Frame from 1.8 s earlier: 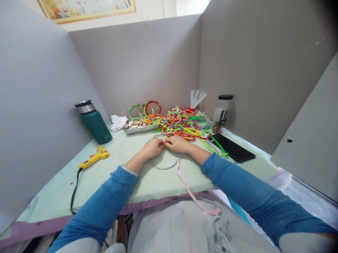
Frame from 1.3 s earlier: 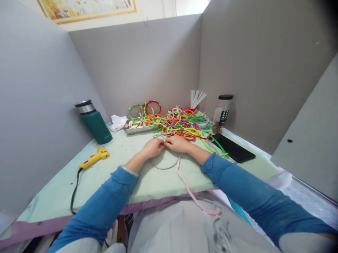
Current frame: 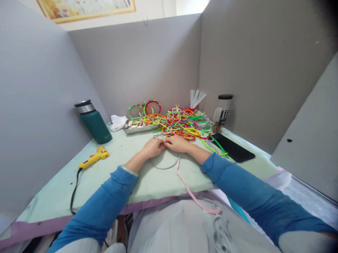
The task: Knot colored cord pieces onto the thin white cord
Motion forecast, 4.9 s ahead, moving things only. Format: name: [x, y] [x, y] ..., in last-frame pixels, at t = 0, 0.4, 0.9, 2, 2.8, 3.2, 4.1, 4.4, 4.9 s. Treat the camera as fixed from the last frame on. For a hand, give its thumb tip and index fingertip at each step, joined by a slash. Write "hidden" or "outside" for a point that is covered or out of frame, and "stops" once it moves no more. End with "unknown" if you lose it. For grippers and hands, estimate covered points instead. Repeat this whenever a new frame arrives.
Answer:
bright pink cord piece: [164, 143] [164, 143] [164, 142] [164, 142] [166, 148] [166, 151] [167, 148] stops
right hand: [165, 144]/[166, 147] [165, 144]/[166, 146] [165, 143]/[166, 146] [165, 142]/[167, 146] [164, 139]/[168, 146] [164, 141]/[169, 146] [165, 139]/[169, 146] stops

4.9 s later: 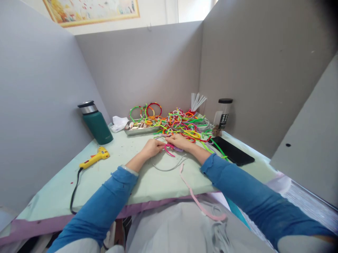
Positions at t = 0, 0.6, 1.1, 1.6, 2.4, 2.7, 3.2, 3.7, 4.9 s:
bright pink cord piece: [168, 150] [168, 150] [167, 144] [164, 140] stops
left hand: [165, 147]/[167, 147] [164, 147]/[166, 149] [166, 144]/[163, 150] [166, 143]/[165, 147] [166, 143]/[165, 148] [165, 143]/[165, 148] [165, 140]/[162, 144] [166, 141]/[162, 142] [164, 142]/[164, 142]

